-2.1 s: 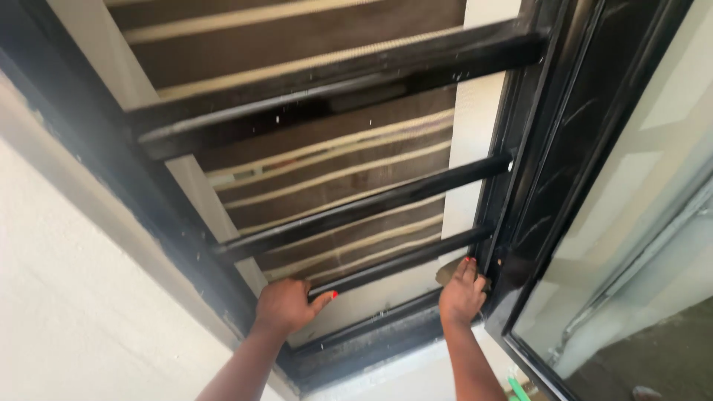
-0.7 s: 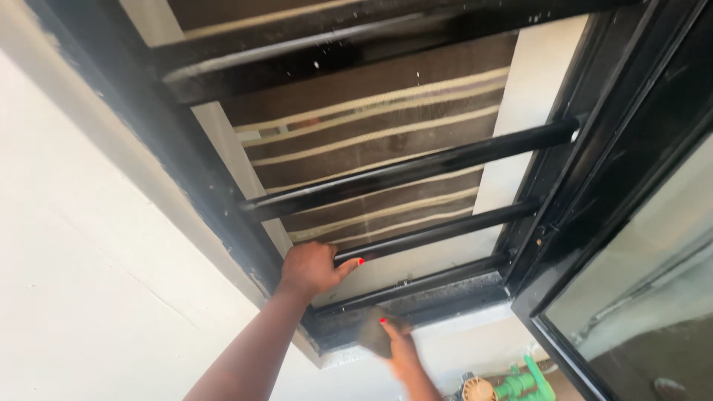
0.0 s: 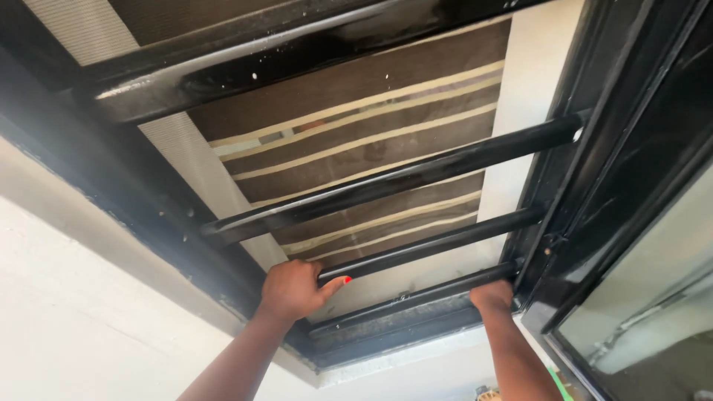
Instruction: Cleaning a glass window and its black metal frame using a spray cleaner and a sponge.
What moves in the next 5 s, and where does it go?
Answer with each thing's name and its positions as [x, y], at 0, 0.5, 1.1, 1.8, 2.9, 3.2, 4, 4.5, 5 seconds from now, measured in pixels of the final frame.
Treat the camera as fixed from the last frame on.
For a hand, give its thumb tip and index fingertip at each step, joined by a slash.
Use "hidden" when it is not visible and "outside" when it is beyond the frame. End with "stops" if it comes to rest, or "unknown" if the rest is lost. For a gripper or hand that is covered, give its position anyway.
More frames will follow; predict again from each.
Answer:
dark olive-brown sponge: hidden hidden [399, 314] hidden [453, 390] [480, 303] [499, 298] [508, 291] hidden
left hand: [345, 284]/[312, 288] [339, 282]/[306, 287] [336, 280]/[304, 282] [330, 281]/[298, 284] [342, 285]/[314, 282] [335, 285]/[301, 292] [337, 286]/[303, 291] [339, 284]/[306, 289] [332, 284]/[298, 286]
right hand: [471, 282]/[477, 275] [381, 306]/[388, 305] [393, 312]/[398, 306] [317, 343]/[313, 338] [464, 395]/[468, 368] [481, 305]/[504, 308] [467, 278]/[482, 273] [469, 268]/[485, 262] [347, 330]/[348, 335]

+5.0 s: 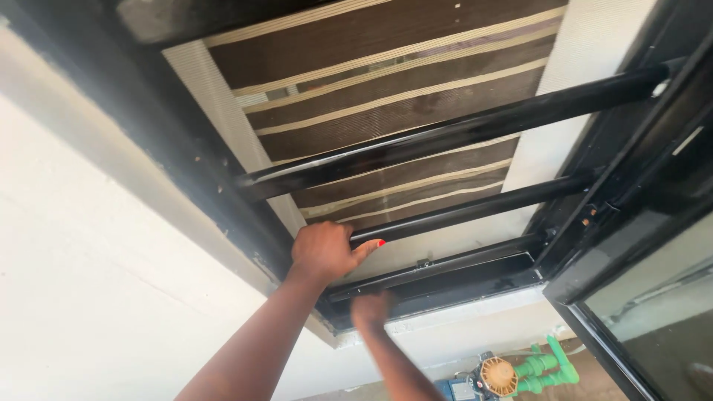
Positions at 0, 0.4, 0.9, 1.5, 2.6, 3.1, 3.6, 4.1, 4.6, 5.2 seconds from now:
dark olive-brown sponge: hidden hidden hidden [492, 367] [505, 280] [407, 307] [413, 296] [341, 322] [370, 310] [365, 312]
right hand: [372, 297]/[373, 301] [343, 307]/[338, 301] [371, 307]/[368, 305] [505, 375]/[496, 353] [488, 287]/[509, 280] [394, 316]/[410, 299] [401, 298]/[416, 292] [343, 335]/[339, 307] [362, 316]/[363, 306] [365, 316]/[369, 303]

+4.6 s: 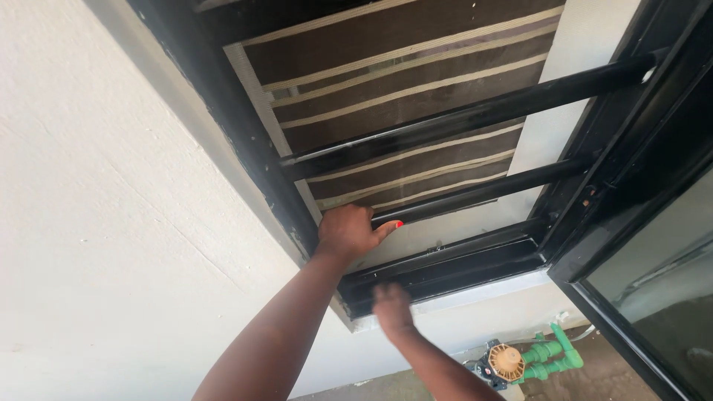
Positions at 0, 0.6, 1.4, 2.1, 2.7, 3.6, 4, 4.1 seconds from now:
dark olive-brown sponge: [385, 299] [380, 301] [490, 276] [480, 272] [496, 273] hidden hidden hidden
right hand: [377, 304]/[378, 295] [380, 304]/[383, 293] [479, 292]/[496, 281] [471, 278]/[482, 262] [493, 289]/[488, 271] [449, 263]/[459, 265] [392, 287]/[392, 275] [412, 278]/[413, 269]

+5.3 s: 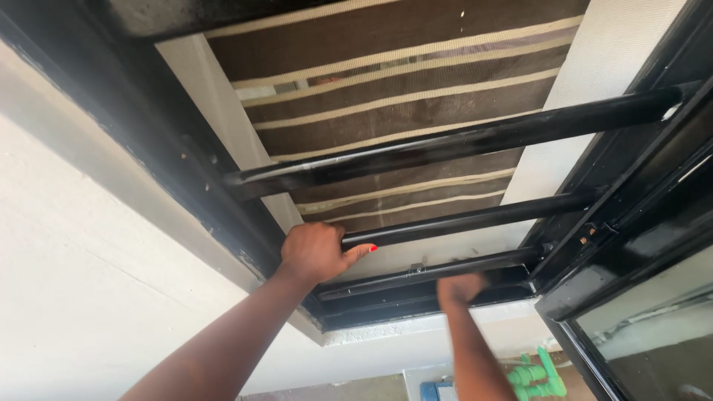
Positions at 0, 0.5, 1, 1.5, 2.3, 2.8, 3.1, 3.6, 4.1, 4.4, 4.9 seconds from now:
dark olive-brown sponge: [479, 283] [433, 291] [388, 299] [342, 307] [436, 367] outside [486, 297] [491, 274] [395, 295] [337, 308] [471, 381]
left hand: [371, 251]/[333, 249] [374, 251]/[335, 249] [377, 251]/[337, 248] [376, 249]/[336, 247] [377, 247]/[336, 248] [384, 238]/[345, 236] [382, 236]/[343, 235] [383, 232]/[346, 234] [378, 238]/[340, 237] stops
right hand: [444, 264]/[469, 266] [333, 305]/[332, 298] [331, 301]/[329, 293] [336, 301]/[335, 290] [364, 303]/[364, 300] outside/[494, 380] [501, 315]/[503, 293] [493, 275]/[494, 259] [346, 308]/[349, 303] [342, 310]/[335, 300] [483, 388]/[469, 374]

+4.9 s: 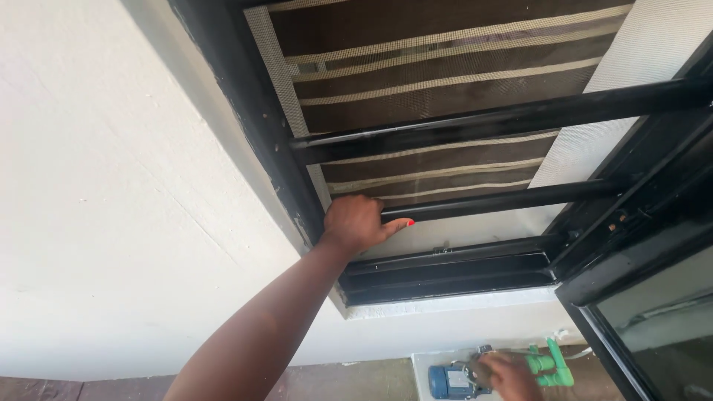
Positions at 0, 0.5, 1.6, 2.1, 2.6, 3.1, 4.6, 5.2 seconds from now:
dark olive-brown sponge: [482, 369] [458, 272] [374, 283] [503, 350] [557, 237] [403, 261] [643, 122] outside
left hand: [409, 225]/[369, 225] [407, 219]/[369, 219] [415, 222]/[375, 221] [420, 217]/[378, 216] [424, 219]/[380, 221] [416, 222]/[380, 218] [363, 265]/[362, 241] [370, 211]/[373, 194]
right hand: [495, 376]/[481, 362] [449, 280]/[462, 270] [373, 298]/[372, 292] [512, 348]/[507, 345] [556, 260]/[550, 222] [410, 280]/[406, 245] [599, 158]/[686, 87] outside

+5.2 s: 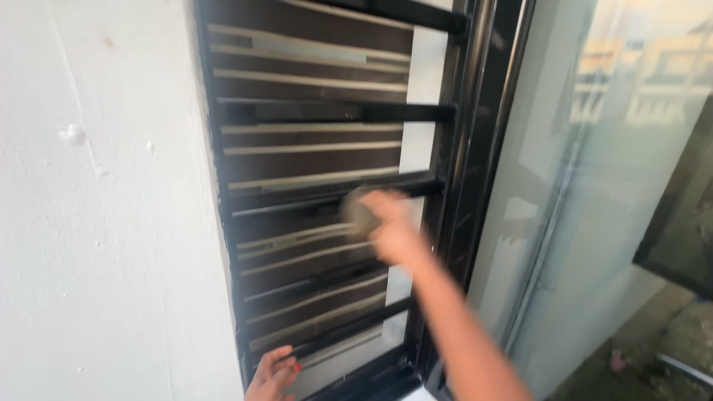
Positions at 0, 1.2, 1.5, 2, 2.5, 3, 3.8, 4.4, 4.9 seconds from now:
dark olive-brown sponge: [362, 213] [402, 115] [224, 139] [428, 54] outside outside [204, 216] outside outside
left hand: [290, 365]/[287, 351] [286, 336]/[272, 295] [285, 281]/[279, 275] [277, 202]/[267, 193] [279, 209]/[264, 205] [284, 208]/[262, 204] outside unknown
right hand: [376, 234]/[363, 196] [388, 140]/[430, 94] [251, 173]/[229, 126] [406, 75]/[463, 35] [349, 8]/outside outside [197, 253]/[192, 187] outside outside

